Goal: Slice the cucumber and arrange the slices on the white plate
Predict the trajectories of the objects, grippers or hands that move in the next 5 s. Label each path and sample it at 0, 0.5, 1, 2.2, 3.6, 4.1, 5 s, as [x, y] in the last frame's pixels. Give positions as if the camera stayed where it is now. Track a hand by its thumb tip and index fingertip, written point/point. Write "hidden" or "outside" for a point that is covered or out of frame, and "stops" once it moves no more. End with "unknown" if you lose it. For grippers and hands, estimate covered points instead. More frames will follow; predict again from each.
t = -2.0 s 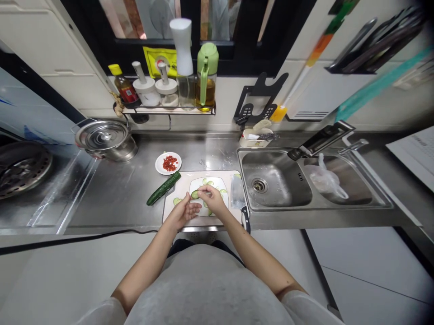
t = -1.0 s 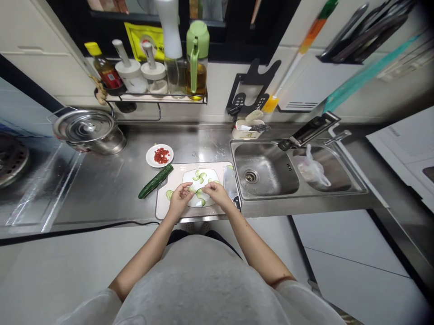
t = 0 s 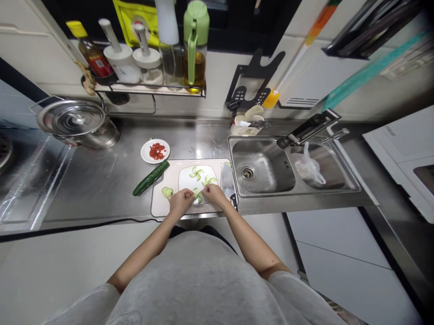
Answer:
left hand: [194, 195]/[193, 195] [193, 196]/[193, 195] [195, 195]/[192, 195] [188, 191]/[188, 192] [165, 194]/[160, 191] [168, 195]/[165, 192] [167, 194]/[166, 190]
right hand: [204, 191]/[205, 194] [204, 191]/[204, 193] [204, 190]/[205, 191] [210, 184]/[212, 185] [218, 189]/[218, 193] [213, 189]/[213, 193] [194, 188]/[194, 192]

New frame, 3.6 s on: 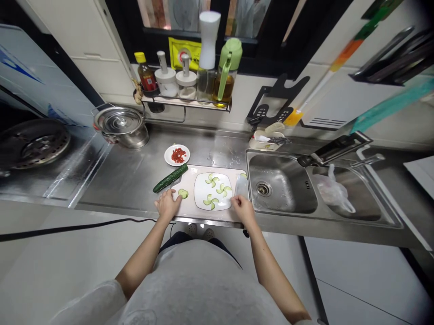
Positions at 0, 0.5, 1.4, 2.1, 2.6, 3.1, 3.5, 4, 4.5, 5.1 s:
thin cucumber slice: [182, 192] [182, 192] [187, 194] [191, 197] [195, 197] [200, 190] [200, 187] stops
left hand: [181, 195]/[176, 192] [183, 197]/[181, 194] [182, 196]/[182, 192] [190, 196]/[190, 191] [192, 196]/[193, 191] [196, 185]/[197, 187] [199, 187]/[197, 183] [198, 186]/[197, 181] [197, 184]/[198, 181] [197, 187]/[201, 184]
right hand: [233, 198]/[232, 202] [227, 197]/[227, 201] [209, 193]/[209, 197] [195, 195]/[192, 195] [199, 195]/[199, 196] [204, 190]/[204, 191] stops

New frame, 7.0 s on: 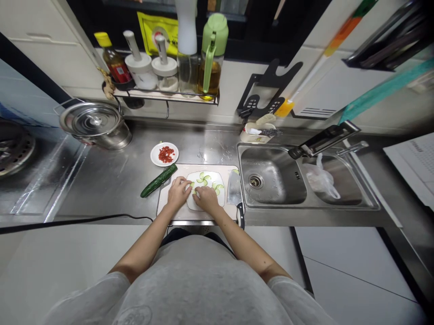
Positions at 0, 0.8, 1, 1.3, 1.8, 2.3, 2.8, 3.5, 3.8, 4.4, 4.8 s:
thin cucumber slice: hidden [177, 196] [178, 195] [178, 197] [187, 196] [190, 193] [192, 193] [192, 194] [193, 192] stops
left hand: [190, 186]/[191, 182] [175, 198]/[171, 193] [175, 197]/[174, 194] [178, 196]/[175, 194] [185, 194]/[182, 188] [187, 195]/[187, 187] [189, 193]/[190, 187] [190, 197]/[188, 193] [189, 194]/[188, 190] stops
right hand: [195, 193]/[197, 191] [231, 194]/[228, 195] [228, 195]/[226, 197] [223, 196]/[220, 198] [189, 196]/[191, 194] [192, 192]/[195, 194] [195, 195]/[198, 197] [197, 193]/[200, 195] [198, 189]/[198, 191] [197, 186]/[197, 186] [198, 186]/[198, 186]

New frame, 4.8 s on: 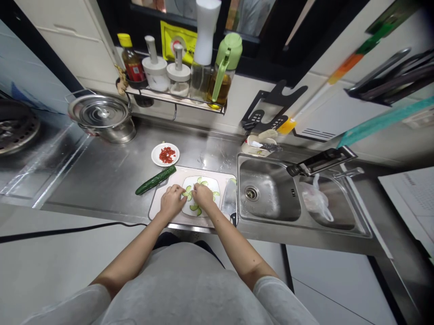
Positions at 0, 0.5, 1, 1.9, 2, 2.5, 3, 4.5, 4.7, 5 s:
small red chili piece: hidden hidden hidden hidden hidden hidden hidden [178, 154] [185, 158] [199, 165]
left hand: [185, 195]/[185, 193] [186, 195]/[186, 192] [186, 194]/[185, 192] [178, 195]/[178, 193] [178, 195]/[178, 193] [176, 185]/[176, 183] [165, 158]/[165, 156] [179, 155]/[179, 157] unknown
right hand: [194, 190]/[195, 190] [195, 191]/[195, 190] [195, 190]/[195, 190] [229, 200]/[227, 202] [230, 203]/[228, 205] [231, 199]/[228, 203] [226, 198]/[224, 203] [217, 183]/[214, 186] [205, 171]/[203, 172] [201, 169]/[199, 170]

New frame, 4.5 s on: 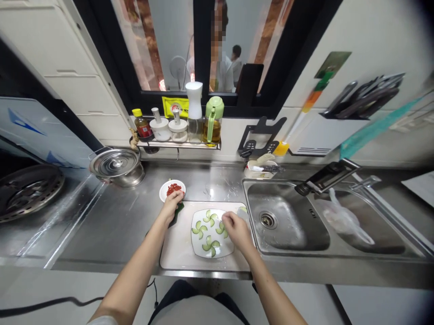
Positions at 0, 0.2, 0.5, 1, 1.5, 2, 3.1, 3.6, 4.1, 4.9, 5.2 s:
small red chili piece: [182, 191] [189, 195] [203, 202] [211, 209] [209, 216] stops
small red chili piece: hidden hidden hidden hidden hidden hidden hidden hidden hidden [210, 212] [220, 220]
right hand: [224, 217]/[222, 220] [210, 207]/[208, 207] [206, 204]/[204, 206] [214, 208]/[213, 211] [212, 216]/[211, 217] [211, 215]/[211, 217] [232, 215]/[230, 216] [235, 222]/[232, 223] [235, 226]/[233, 228] [221, 217]/[219, 217] [222, 221]/[220, 221]

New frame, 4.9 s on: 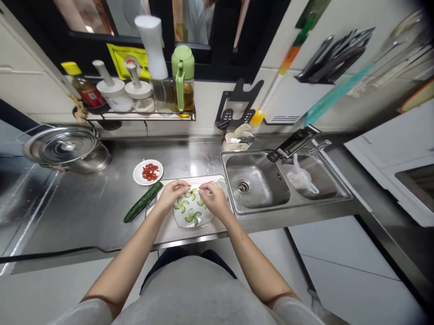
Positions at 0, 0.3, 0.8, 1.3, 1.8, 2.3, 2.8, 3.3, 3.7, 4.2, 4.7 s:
small red chili piece: [190, 186] [200, 192] [203, 196] [206, 197] [205, 199] stops
left hand: [190, 187]/[187, 186] [201, 194]/[197, 193] [203, 197]/[201, 191] [203, 198]/[202, 192] [197, 200]/[198, 197] [202, 198]/[201, 197] [202, 198]/[202, 198] [195, 195]/[195, 195] [168, 192]/[167, 191] [148, 183]/[147, 182] [139, 175]/[141, 176]
right hand: [201, 190]/[199, 190] [202, 193]/[201, 194] [206, 196]/[205, 199] [209, 197]/[208, 200] [208, 198]/[208, 201] [207, 197]/[207, 200] [207, 198]/[207, 198] [214, 193]/[213, 193] [223, 196]/[221, 196] [226, 195]/[224, 195] [228, 196]/[228, 197]

